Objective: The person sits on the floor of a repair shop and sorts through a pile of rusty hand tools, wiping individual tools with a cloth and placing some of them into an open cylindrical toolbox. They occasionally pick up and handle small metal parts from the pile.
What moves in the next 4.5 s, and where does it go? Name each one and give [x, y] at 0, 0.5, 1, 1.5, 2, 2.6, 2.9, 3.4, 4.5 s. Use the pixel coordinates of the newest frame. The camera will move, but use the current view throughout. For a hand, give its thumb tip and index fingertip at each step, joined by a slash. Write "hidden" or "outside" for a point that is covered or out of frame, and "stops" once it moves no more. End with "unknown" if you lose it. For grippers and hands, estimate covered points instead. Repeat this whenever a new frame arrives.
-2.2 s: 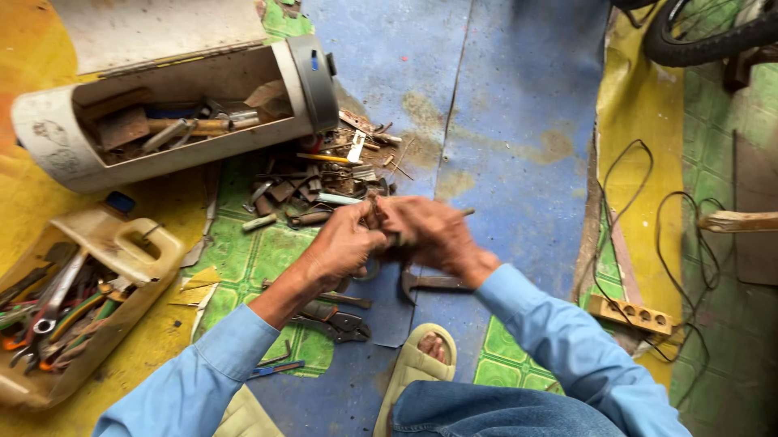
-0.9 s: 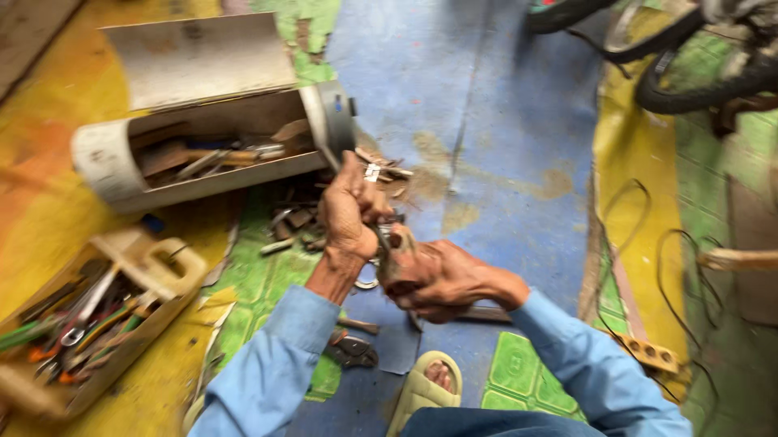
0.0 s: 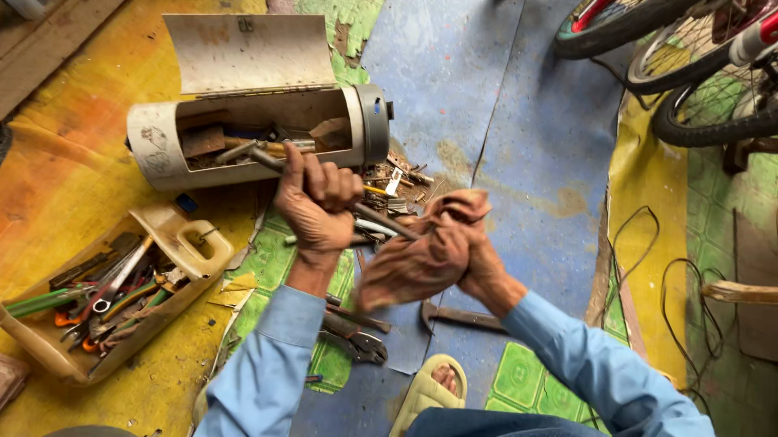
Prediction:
reddish-brown cloth rag: [423, 252] [453, 195] [512, 238] [490, 250] [448, 249] [453, 259] [439, 259] [437, 279] [508, 254]
long bent metal rod wrench: [334, 197] [303, 180] [257, 129] [266, 137] stops
small silver metal clamp: hidden hidden hidden [306, 212] [382, 203] [429, 215] [425, 226] [416, 244] [305, 141]
left hand: [282, 152]/[311, 196] [286, 156]/[301, 165] [262, 113]/[284, 127] [307, 215]/[299, 204] [379, 218]/[373, 214] [431, 240]/[424, 238] [415, 251]/[430, 244] [421, 249]/[423, 248] [279, 131]/[291, 135]
right hand: [446, 224]/[446, 208] [462, 182]/[470, 159] [522, 218]/[527, 203] [510, 226]/[506, 216] [459, 234]/[450, 220] [459, 232]/[446, 222] [432, 246]/[430, 242] [437, 273]/[432, 262] [523, 243]/[522, 230]

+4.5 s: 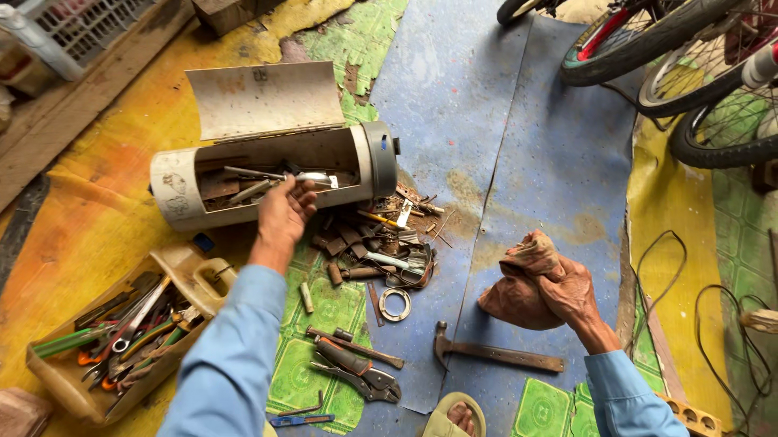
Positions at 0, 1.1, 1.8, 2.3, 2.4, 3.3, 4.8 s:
short pale green tube: [306, 297] [306, 297] [348, 285] [435, 307] [447, 291] [475, 237] [501, 297]
left hand: [290, 170]/[302, 174] [319, 289]/[298, 291] [345, 271]/[343, 272] [428, 308]/[426, 306] [419, 301]/[416, 300] [341, 276]/[323, 266] [406, 272]/[406, 258]
right hand: [538, 273]/[536, 260] [569, 276]/[567, 261] [539, 282]/[541, 257] [431, 316]/[435, 316] [443, 302]/[448, 306] [461, 249]/[463, 228] [472, 285]/[477, 284]

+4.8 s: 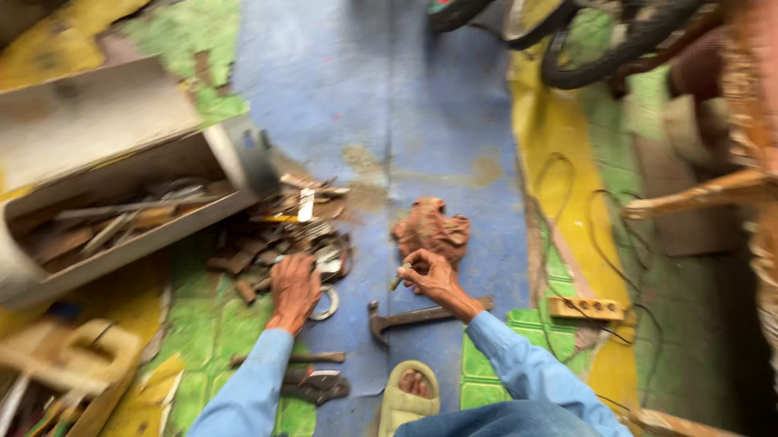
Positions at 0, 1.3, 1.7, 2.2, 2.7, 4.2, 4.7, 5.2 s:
reddish-brown cloth rag: [433, 231] [433, 231] [433, 231] [433, 231] [424, 251] [417, 283] [384, 285] [395, 291]
short pale green tube: [400, 277] [391, 293] hidden hidden hidden hidden hidden hidden
ribbed silver metal block: hidden hidden hidden hidden hidden [369, 260] [382, 277] [372, 277]
left hand: [322, 266]/[317, 252] [288, 288]/[267, 261] [287, 293]/[267, 266] [293, 288]/[278, 266] [329, 265]/[323, 249] [359, 264]/[363, 263] [376, 278]/[383, 285] [367, 271]/[376, 274]
right hand: [385, 262]/[392, 259] [394, 286]/[393, 279] [383, 193]/[385, 190] [344, 269]/[338, 254] [399, 217]/[397, 201] [421, 265]/[412, 259] [375, 278]/[379, 262] [393, 265]/[392, 257]

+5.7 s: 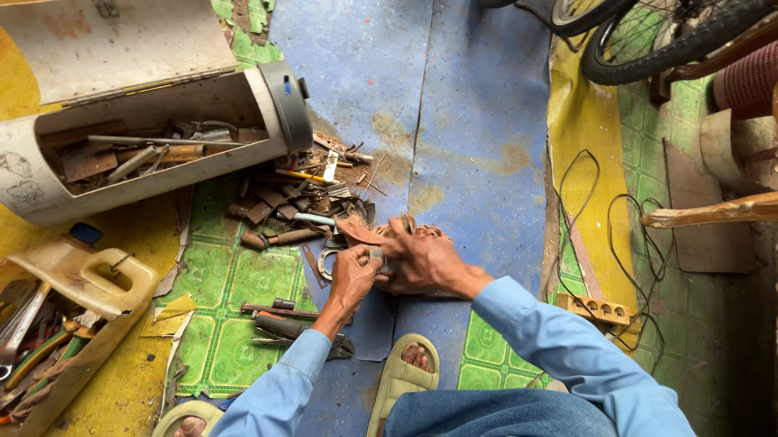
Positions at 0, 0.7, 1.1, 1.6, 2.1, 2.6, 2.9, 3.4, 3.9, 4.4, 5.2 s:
reddish-brown cloth rag: [407, 255] [399, 241] [399, 241] [399, 241] [421, 251] [428, 251] stops
ribbed silver metal block: [376, 255] [319, 263] [305, 276] [302, 257] [343, 261] [337, 257] [337, 249] [328, 248] [274, 258] [292, 258] [267, 258]
flat silver metal strip: [331, 165] [331, 165] [330, 159] [356, 172] [431, 245] [357, 262] [355, 255] [345, 252] [328, 238] [325, 247] [341, 287]
left hand: [380, 255]/[386, 247] [312, 250]/[317, 272] [297, 263]/[308, 285] [308, 256]/[309, 244] [356, 255]/[355, 256] [362, 253]/[362, 272] [356, 247]/[354, 263] [333, 237]/[342, 243] [256, 233]/[273, 233] [280, 235]/[299, 240] [276, 243]/[281, 240]
right hand: [388, 267]/[387, 230] [354, 192]/[343, 182] [300, 163]/[325, 170] [345, 175]/[350, 181] [440, 247]/[451, 253] [351, 266]/[362, 253] [356, 265]/[362, 259] [351, 259]/[359, 259] [344, 248]/[344, 248] [340, 255]/[338, 254] [354, 285]/[356, 283]

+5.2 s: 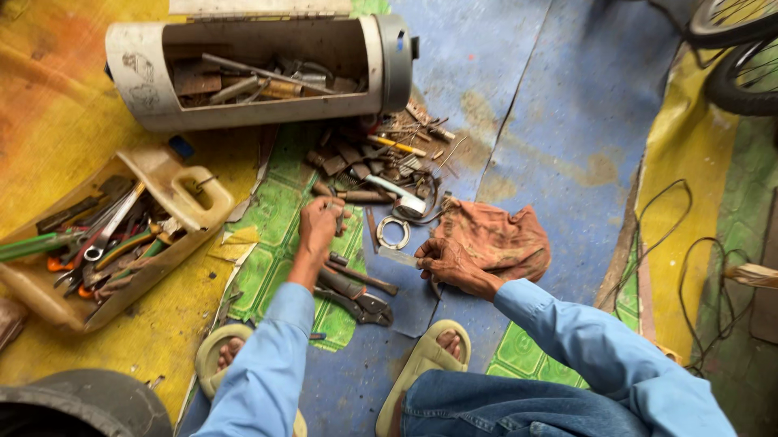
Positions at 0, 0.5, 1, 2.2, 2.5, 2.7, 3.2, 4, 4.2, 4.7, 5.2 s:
reddish-brown cloth rag: [492, 243] [492, 243] [492, 243] [492, 243] [484, 244] [477, 250] [478, 246] [477, 244] [472, 244] [478, 237] [518, 253]
ribbed silver metal block: [333, 211] [309, 214] [323, 215] [355, 225] [363, 227] stops
flat silver metal strip: [399, 257] [357, 328] [314, 343] stops
yellow-handled thin tool: [397, 146] [397, 146] [397, 146] [429, 210] [420, 217] [433, 222] [450, 220] [481, 217] [476, 218] [430, 235] [351, 294]
left hand: [342, 198]/[347, 197] [321, 194]/[324, 194] [337, 211]/[338, 201] [412, 226]/[413, 204] [411, 228]/[412, 231] [425, 239]/[428, 237] [465, 264]/[463, 264] [456, 254]/[460, 263] [450, 253]/[448, 249] [430, 224]/[438, 230] [345, 298]/[344, 288]
right hand: [409, 258]/[411, 257] [377, 326]/[376, 322] [374, 269]/[367, 262] [446, 213]/[450, 209] [487, 234]/[495, 207] [492, 240]/[502, 233] [491, 227]/[477, 217] [476, 236]/[467, 237] [463, 245]/[459, 248] [442, 267]/[442, 259] [492, 202]/[498, 199]

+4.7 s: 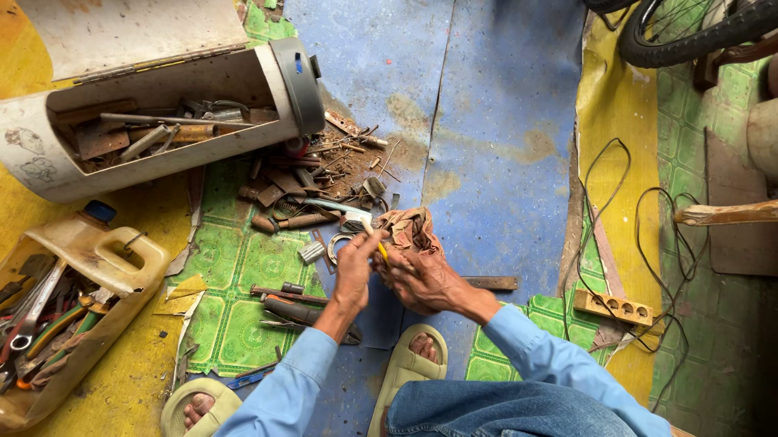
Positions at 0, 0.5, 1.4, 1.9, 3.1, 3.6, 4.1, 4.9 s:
reddish-brown cloth rag: [411, 240] [369, 297] stops
yellow-handled thin tool: [378, 245] [318, 319] [283, 334] stops
pale blue metal handle: [340, 209] [340, 209] [340, 209] [327, 213] [312, 206] [302, 209] [291, 209] [317, 200]
left hand: [377, 234]/[387, 237] [314, 324]/[311, 315] [309, 274]/[296, 277] [296, 260]/[287, 248] [299, 215]/[294, 213] [292, 213]/[297, 208] [275, 207]/[277, 201] [315, 209]/[332, 213]
right hand: [398, 274]/[397, 266] [434, 199]/[441, 194] [353, 198]/[354, 195] [345, 222]/[349, 217] [335, 218]/[330, 211] [320, 207]/[312, 215] [316, 237]/[313, 190] [321, 236]/[326, 242]

